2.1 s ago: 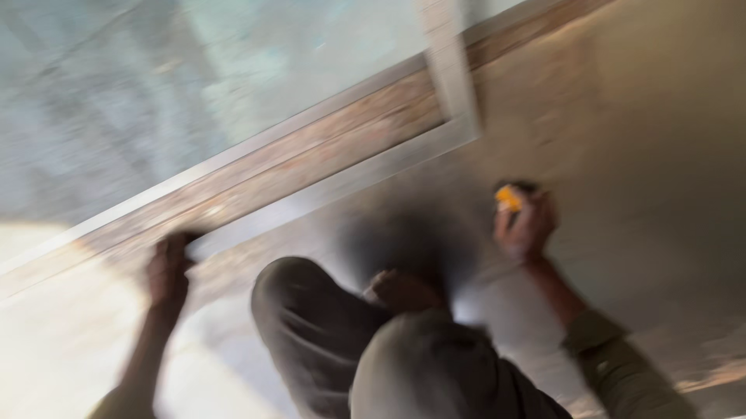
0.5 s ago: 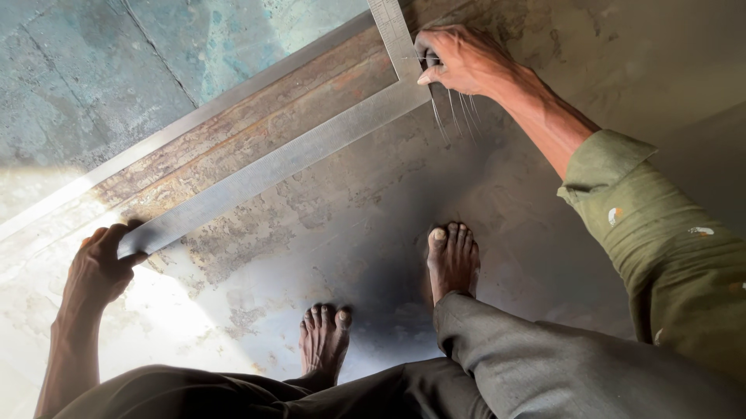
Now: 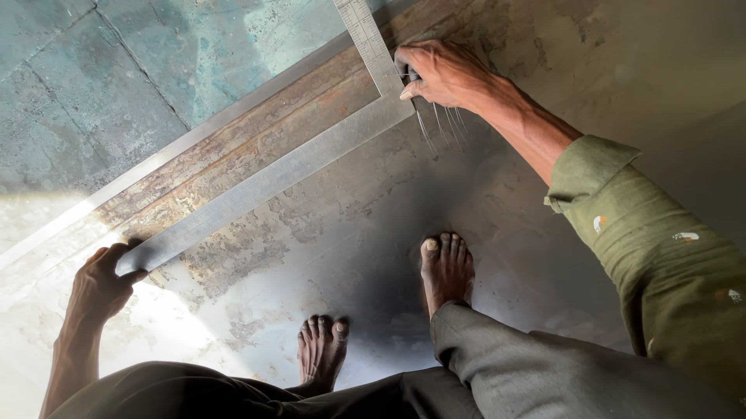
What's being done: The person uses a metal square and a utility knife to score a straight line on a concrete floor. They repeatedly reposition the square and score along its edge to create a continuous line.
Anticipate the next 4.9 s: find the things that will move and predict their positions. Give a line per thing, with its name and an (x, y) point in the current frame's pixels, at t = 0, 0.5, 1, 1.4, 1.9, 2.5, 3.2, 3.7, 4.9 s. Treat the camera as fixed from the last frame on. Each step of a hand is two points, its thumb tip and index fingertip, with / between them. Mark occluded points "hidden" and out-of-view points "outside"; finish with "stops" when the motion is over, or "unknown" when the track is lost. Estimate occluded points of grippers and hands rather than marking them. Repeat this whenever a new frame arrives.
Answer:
L-shaped metal square: (286, 171) (293, 167) (296, 167) (293, 167) (283, 173) (296, 167) (265, 186) (259, 189) (259, 191)
yellow utility knife: (406, 74) (407, 72) (398, 95) (399, 98) (408, 95) (295, 290) (196, 345) (217, 244) (219, 244)
left hand: (144, 270)/(135, 250) (147, 267)/(138, 243) (150, 268)/(131, 250) (146, 266)/(136, 245) (141, 263)/(137, 242) (142, 251)/(140, 238) (135, 242)/(137, 235) (143, 259)/(135, 245) (143, 259)/(134, 241)
right hand: (404, 96)/(409, 69) (406, 96)/(413, 71) (416, 73)/(420, 78) (418, 80)/(422, 88) (417, 95)/(418, 91) (296, 296)/(291, 275) (193, 354)/(185, 337) (219, 254)/(208, 243) (220, 252)/(214, 241)

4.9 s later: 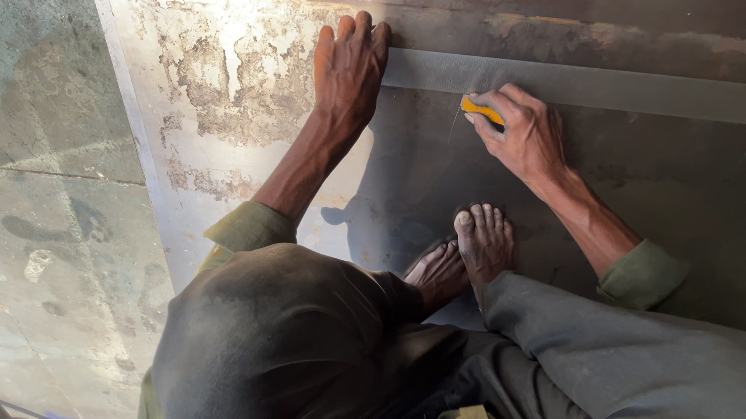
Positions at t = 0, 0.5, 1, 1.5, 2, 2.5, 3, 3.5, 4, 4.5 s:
L-shaped metal square: (577, 86) (573, 83) (571, 84) (567, 82) (562, 82) (563, 79) (568, 80) (571, 87) (575, 99) (411, 100)
yellow utility knife: (484, 111) (488, 124) (483, 111) (476, 131) (475, 111) (447, 135) (476, 105) (446, 179) (679, 96) (556, 83)
left hand: (356, 62)/(370, 34) (355, 50)/(365, 40) (365, 45)/(371, 35) (361, 46)/(369, 40) (364, 44)/(370, 37) (359, 48)/(370, 40) (357, 52)/(364, 43) (358, 50)/(364, 43) (378, 74)/(372, 45) (347, 143)/(335, 117)
right hand: (475, 120)/(478, 103) (473, 139)/(474, 124) (476, 115)/(480, 96) (456, 143)/(457, 127) (464, 119)/(468, 99) (445, 146)/(453, 136) (468, 123)/(469, 101) (438, 182)/(442, 170) (638, 123)/(688, 82) (541, 104)/(552, 70)

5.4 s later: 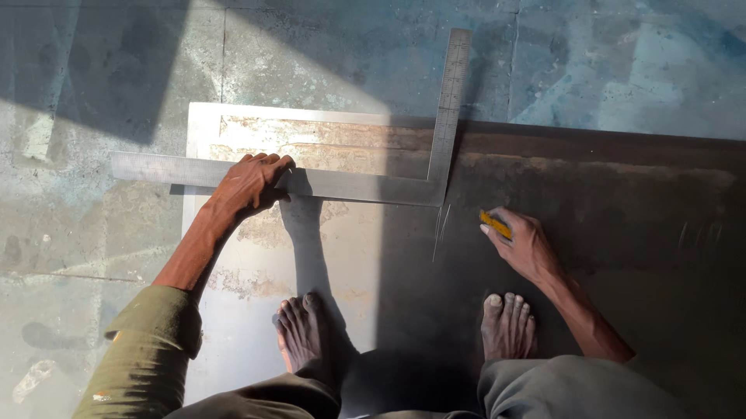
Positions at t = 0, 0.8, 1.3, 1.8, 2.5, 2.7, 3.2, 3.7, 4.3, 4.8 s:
L-shaped metal square: (315, 184) (338, 173) (338, 183) stops
yellow utility knife: (497, 225) (347, 323) (470, 181) (472, 176) (473, 176) (474, 177) (475, 176) (474, 174) (452, 215) (445, 209)
left hand: (284, 200)/(291, 166) (303, 188)/(321, 159) (303, 190)/(326, 161) (307, 192)/(331, 164) (298, 187)/(331, 163) (293, 191)/(330, 163) (297, 190)/(328, 162) (300, 188)/(328, 164) stops
right hand: (482, 228)/(488, 219) (331, 333)/(344, 323) (458, 188)/(474, 178) (455, 190)/(473, 183) (456, 191)/(472, 182) (457, 190)/(471, 182) (457, 189)/(473, 184) (456, 188)/(472, 180) (436, 219)/(442, 205) (434, 212)/(441, 206)

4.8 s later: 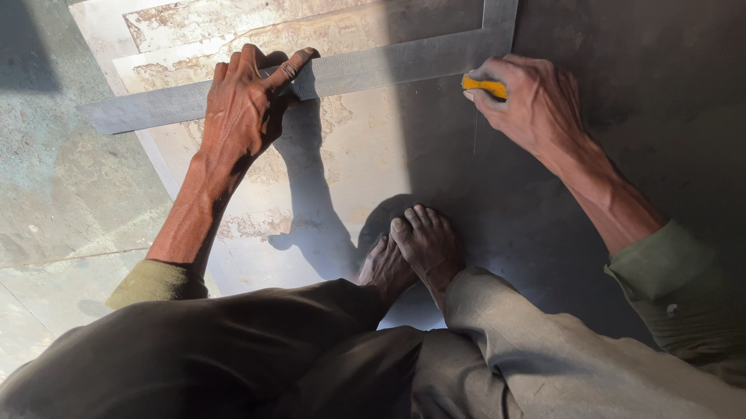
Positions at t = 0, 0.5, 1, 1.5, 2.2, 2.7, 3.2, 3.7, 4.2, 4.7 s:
yellow utility knife: (486, 86) (496, 94) (486, 89) (518, 79) (538, 35) (526, 46) (465, 97) (454, 125) (466, 90) (471, 144)
right hand: (470, 96)/(479, 83) (481, 104)/(483, 82) (474, 97)/(480, 77) (498, 94)/(505, 75) (503, 63)/(514, 38) (498, 64)/(524, 31) (452, 105)/(458, 87) (444, 147)/(453, 130) (454, 102)/(461, 82) (452, 149)/(459, 135)

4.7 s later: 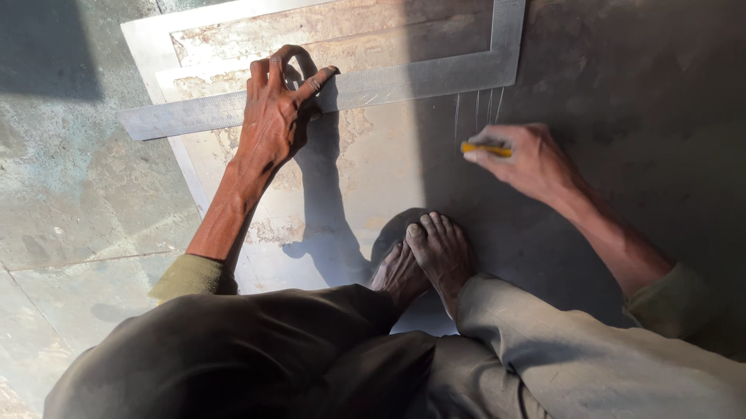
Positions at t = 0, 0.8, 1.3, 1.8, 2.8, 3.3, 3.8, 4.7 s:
L-shaped metal square: (347, 90) (348, 92) (304, 98) (304, 95) (299, 98) (305, 99) (316, 96) (311, 94)
yellow utility knife: (487, 149) (534, 27) (465, 27) (466, 27) (462, 38) (465, 38) (420, 57) (339, 91)
left hand: (306, 101)/(331, 69) (288, 120)/(290, 81) (258, 123)/(269, 80) (258, 125)/(270, 82) (240, 131)/(222, 91) (138, 142)/(127, 112) (145, 135)/(138, 101) (164, 134)/(150, 94)
right hand: (469, 153)/(475, 141) (505, 64)/(525, 29) (459, 65)/(473, 32) (457, 69)/(469, 27) (459, 79)/(475, 25) (460, 81)/(480, 27) (436, 148)/(454, 117) (337, 174)/(336, 158)

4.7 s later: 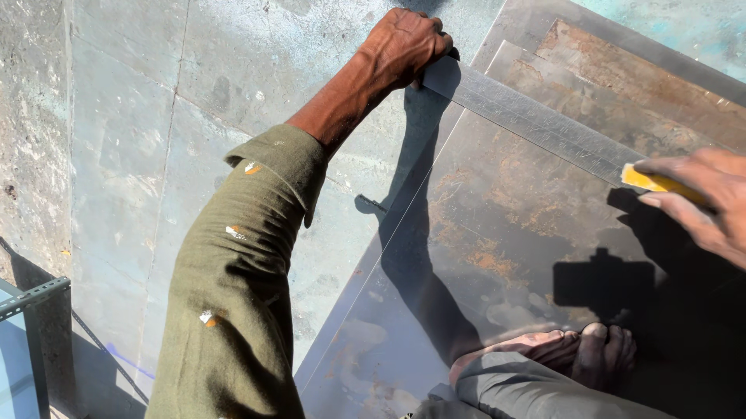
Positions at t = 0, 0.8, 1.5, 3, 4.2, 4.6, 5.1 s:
L-shaped metal square: (594, 152) (604, 149) (606, 150) (592, 151) outside outside outside
yellow utility knife: (664, 185) (486, 128) (490, 132) (613, 106) outside hidden hidden
left hand: (413, 81)/(439, 41) (419, 69)/(445, 38) (420, 67)/(446, 37) (417, 59)/(435, 43) (677, 229)/(664, 179) outside outside
right hand: (579, 245)/(586, 230) (471, 150)/(478, 137) (480, 141)/(487, 125) (585, 144)/(593, 111) outside (608, 343)/(615, 327) outside

